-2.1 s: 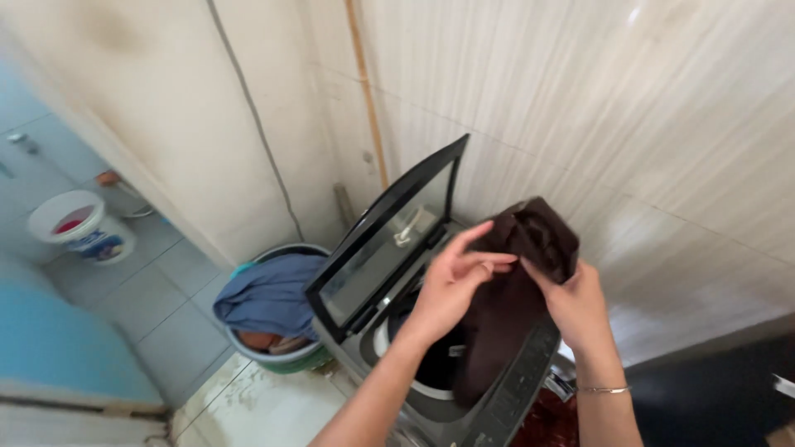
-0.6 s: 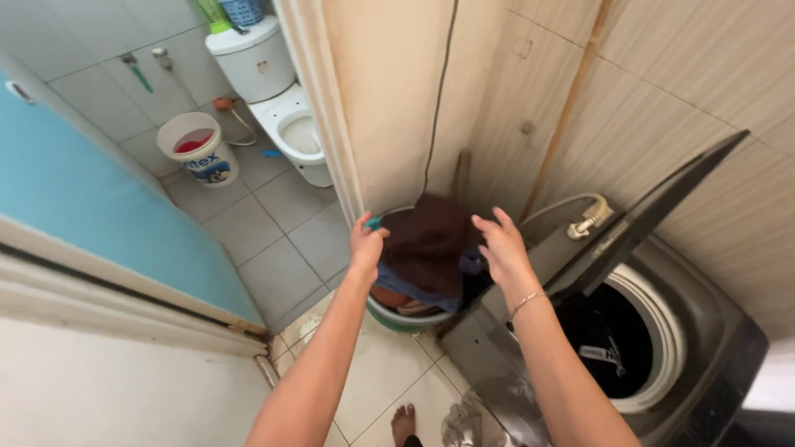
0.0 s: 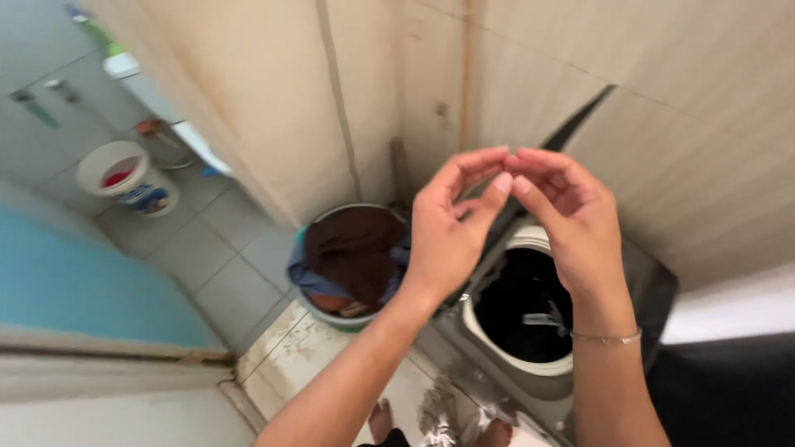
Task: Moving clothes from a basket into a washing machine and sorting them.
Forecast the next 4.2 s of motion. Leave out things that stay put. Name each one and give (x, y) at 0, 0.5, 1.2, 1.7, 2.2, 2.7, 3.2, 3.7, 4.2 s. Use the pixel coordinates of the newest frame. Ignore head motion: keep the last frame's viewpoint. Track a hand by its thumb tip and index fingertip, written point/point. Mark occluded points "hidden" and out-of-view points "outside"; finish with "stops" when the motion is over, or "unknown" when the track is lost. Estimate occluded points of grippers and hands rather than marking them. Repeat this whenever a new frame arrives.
black underwear with white HELLO waistband: (544, 317) (544, 317) (544, 317) (544, 317) (544, 317) (544, 317) (544, 317) (548, 335) (588, 282)
gray garment: hidden hidden (516, 286) (516, 286) (529, 314) (518, 277) (528, 290) (537, 303) hidden
dark purplish-gray garment: hidden hidden hidden hidden hidden (529, 323) (548, 298) (518, 284) (507, 304)
left hand: (504, 181)/(502, 153) (627, 253)/(632, 248) (537, 298)/(540, 293) (523, 339)/(521, 340) (518, 296)/(521, 289) (547, 286)/(531, 280) (540, 270)/(528, 275) (525, 306)/(499, 276) (558, 296)/(553, 278)
right hand: (518, 185)/(518, 155) (624, 254)/(625, 246) (550, 299)/(551, 290) (544, 340)/(547, 315) (539, 356)/(539, 335) (543, 283)/(532, 283) (596, 283)/(582, 281) (539, 314)/(549, 315) (619, 274)/(593, 263)

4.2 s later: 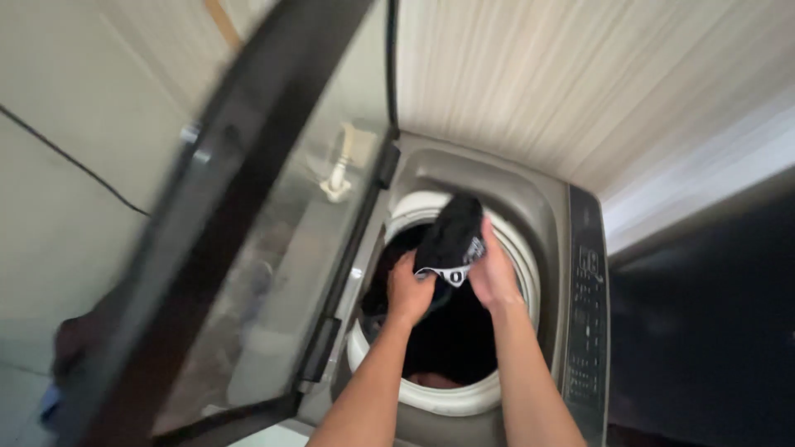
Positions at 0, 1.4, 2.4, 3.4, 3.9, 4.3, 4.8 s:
left hand: (435, 268)/(424, 247) outside outside unknown
right hand: (490, 216)/(458, 211) outside outside outside outside (728, 121)/(692, 105) outside

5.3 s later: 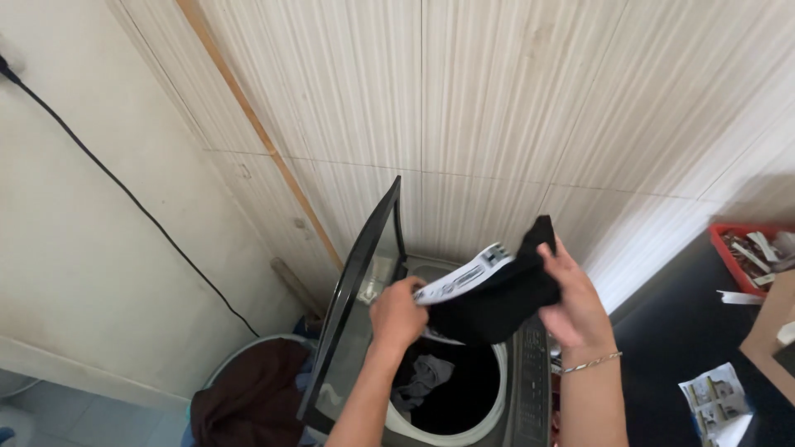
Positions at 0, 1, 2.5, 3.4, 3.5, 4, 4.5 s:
black underwear with white HELLO waistband: (491, 296) (532, 315) (499, 313) (517, 282) (523, 280) (500, 326) (448, 328)
left hand: (422, 302)/(424, 285) (464, 317)/(468, 327) (431, 322)/(410, 283) (437, 271)/(432, 253) (473, 280)/(462, 253) (483, 289)/(468, 269) (434, 290)/(393, 239)
right hand: (542, 255)/(540, 230) (551, 242)/(536, 236) (582, 267)/(582, 256) (595, 266)/(595, 242) (569, 266)/(565, 241) (513, 303)/(489, 270) (446, 288)/(441, 265)

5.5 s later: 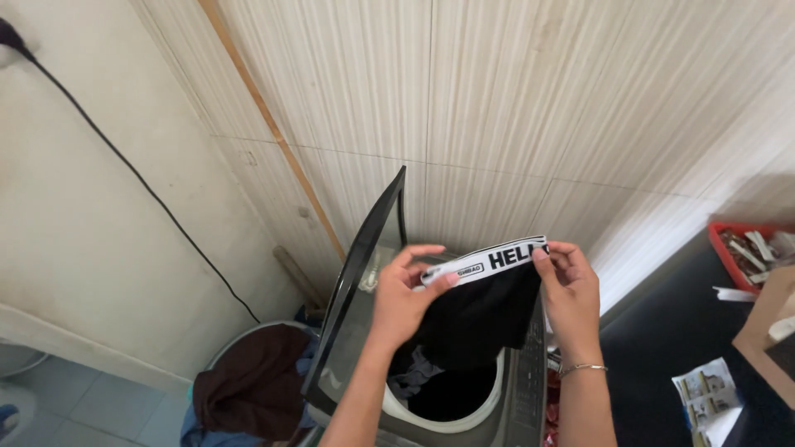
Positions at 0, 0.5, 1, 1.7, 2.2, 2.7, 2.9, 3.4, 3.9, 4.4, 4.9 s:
black underwear with white HELLO waistband: (482, 302) (484, 289) (483, 292) (442, 283) (457, 286) (480, 265) (480, 273) (472, 272) (449, 272) (463, 264) (480, 269)
left hand: (454, 278)/(444, 248) (489, 288)/(478, 247) (470, 273)/(471, 279) (434, 276)/(441, 259) (452, 320)/(459, 312) (475, 265)/(475, 253) (475, 255)/(460, 259) (473, 255)/(471, 259) (433, 240)/(448, 230) (445, 247)/(446, 248) (475, 258)/(477, 262)
right hand: (538, 252)/(538, 246) (551, 246)/(552, 243) (551, 245)/(551, 242) (454, 269)/(459, 227) (443, 246)/(448, 230) (520, 235)/(505, 227) (500, 248)/(499, 240) (494, 252)/(490, 258) (471, 235)/(461, 232) (468, 245)/(478, 242) (493, 247)/(489, 258)

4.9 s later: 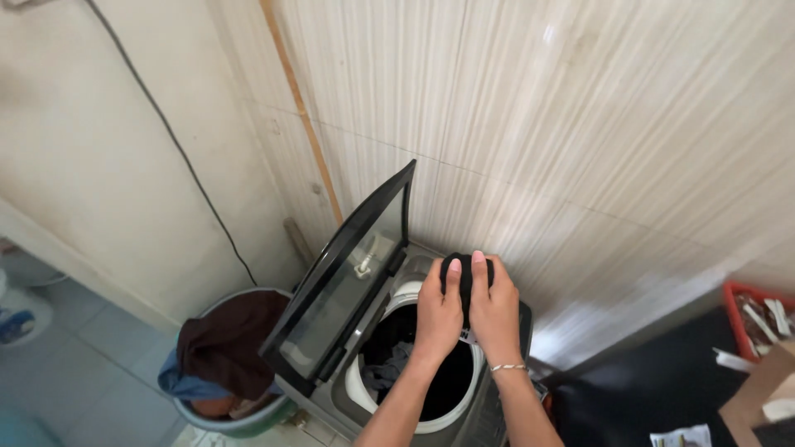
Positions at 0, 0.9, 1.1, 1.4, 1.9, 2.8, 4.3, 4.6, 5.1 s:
black underwear with white HELLO waistband: (467, 276) (214, 256) (218, 282) (245, 330) stops
large black garment: hidden hidden hidden hidden hidden (445, 375) (429, 381) (439, 365) (446, 332)
left hand: (455, 264)/(459, 268) (100, 273)/(90, 259) (114, 272)/(100, 262) (151, 250)/(151, 234) (362, 247)/(368, 238) (461, 319)/(465, 318) (434, 368)/(441, 353) (437, 372)/(444, 328) (429, 369)/(417, 315)
right hand: (476, 256)/(473, 267) (155, 263)/(162, 249) (161, 259)/(177, 233) (153, 251)/(160, 232) (364, 261)/(362, 246) (460, 324)/(460, 319) (438, 346)/(449, 340) (439, 348)/(444, 342) (488, 322)/(490, 317)

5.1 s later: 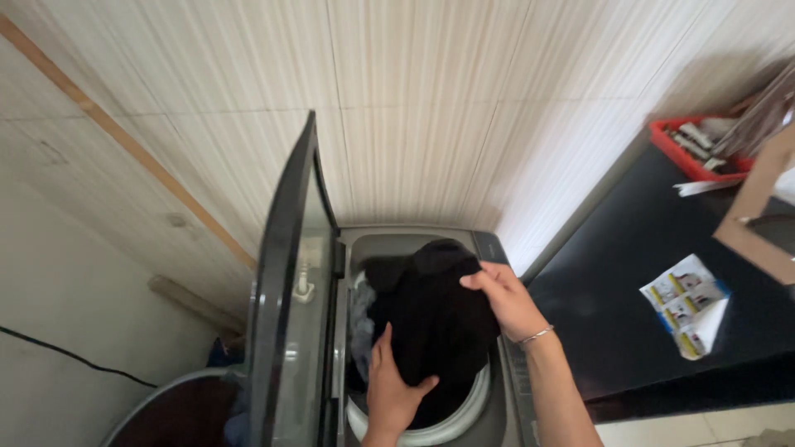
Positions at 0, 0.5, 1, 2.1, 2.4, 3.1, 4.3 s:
large black garment: (432, 320) (447, 316) (507, 296) (406, 351) (403, 383) (403, 352) (400, 356)
teal garment with light blue trim: hidden hidden hidden hidden (383, 310) hidden (407, 309)
left hand: (436, 378)/(387, 319) (376, 302)/(346, 263) (478, 282)/(437, 240) (389, 315)/(386, 307) (386, 343)/(380, 335) (382, 328)/(369, 336) (372, 333)/(371, 324)
right hand: (473, 281)/(471, 274) (507, 181)/(486, 206) (477, 157)/(449, 180) (393, 310)/(398, 295) (396, 348)/(402, 341) (391, 313)/(405, 307) (411, 314)/(419, 307)

